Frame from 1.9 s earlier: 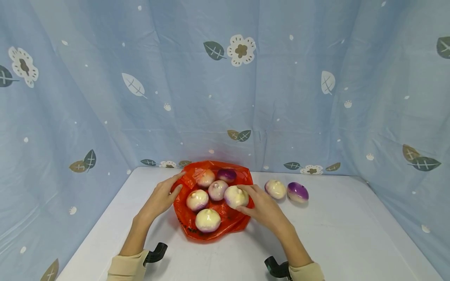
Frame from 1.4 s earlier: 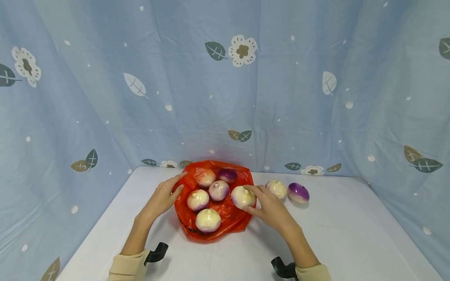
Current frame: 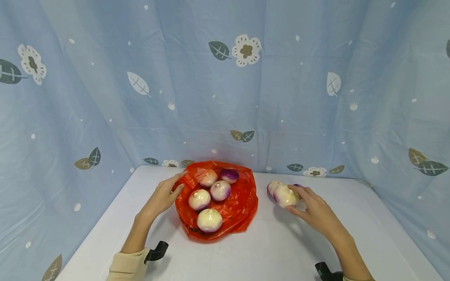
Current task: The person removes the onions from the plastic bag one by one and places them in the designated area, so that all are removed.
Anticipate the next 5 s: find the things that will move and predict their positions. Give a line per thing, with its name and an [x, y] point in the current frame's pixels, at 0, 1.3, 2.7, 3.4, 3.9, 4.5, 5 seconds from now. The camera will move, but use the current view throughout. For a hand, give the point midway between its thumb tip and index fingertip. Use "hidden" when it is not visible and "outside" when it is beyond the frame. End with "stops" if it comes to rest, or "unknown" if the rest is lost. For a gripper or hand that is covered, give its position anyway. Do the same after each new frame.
white and purple onion: [285, 196] [312, 192] [325, 200] [319, 202] stops
right hand: [288, 200] [316, 196] [327, 202] [321, 205] [320, 206] [322, 205] [322, 202]

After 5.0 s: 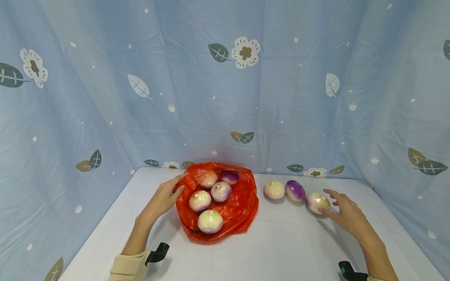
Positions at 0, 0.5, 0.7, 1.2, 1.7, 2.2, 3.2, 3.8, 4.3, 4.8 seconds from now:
right hand: [323, 203] [320, 200] [317, 201] [307, 201] [297, 203] [283, 202] [256, 201] [248, 203] [236, 207] [224, 210]

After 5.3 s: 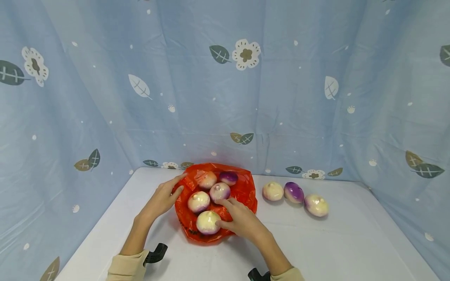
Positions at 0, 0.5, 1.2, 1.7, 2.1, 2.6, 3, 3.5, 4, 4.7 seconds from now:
white and purple onion: [209, 222] [209, 222] [209, 222] [210, 221] [210, 221] [211, 220] [214, 219] [219, 215] [231, 210] [254, 205]
right hand: [214, 215] [210, 218] [207, 223] [207, 225] [208, 225] [210, 223] [213, 221] [218, 217] [231, 214] [256, 209]

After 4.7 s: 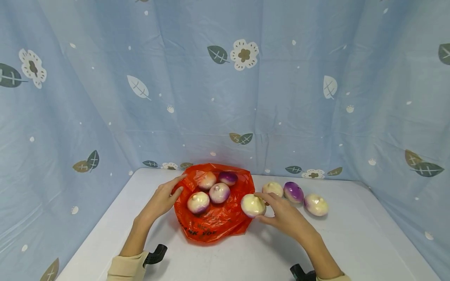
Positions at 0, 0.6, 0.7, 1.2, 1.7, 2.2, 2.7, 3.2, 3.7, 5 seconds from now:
white and purple onion: [253, 205] [273, 202] [276, 202] [291, 200] [302, 199] [315, 195] [332, 196] [338, 198] [342, 203] [341, 208]
right hand: [255, 209] [275, 206] [278, 206] [294, 205] [305, 201] [320, 199] [337, 199] [343, 201] [347, 204] [346, 210]

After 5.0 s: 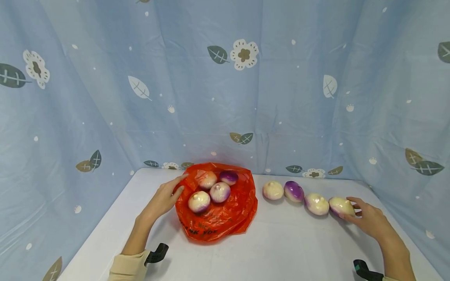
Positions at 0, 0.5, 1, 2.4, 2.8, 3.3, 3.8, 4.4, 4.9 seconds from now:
right hand: [346, 209] [348, 208] [346, 205] [304, 207] [291, 209] [270, 206] [253, 206] [237, 207] [226, 199]

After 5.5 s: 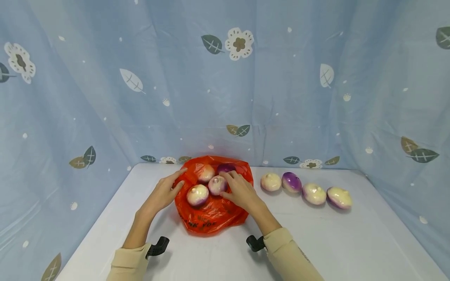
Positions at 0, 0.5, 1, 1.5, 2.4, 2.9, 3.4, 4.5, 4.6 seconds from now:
pale lilac onion: [218, 186] [217, 185] [218, 185] [219, 185] [220, 186] [224, 183] [230, 187] [261, 197] [263, 198]
right hand: [218, 185] [214, 186] [215, 188] [218, 188] [219, 186] [224, 186] [230, 190] [263, 201] [264, 202]

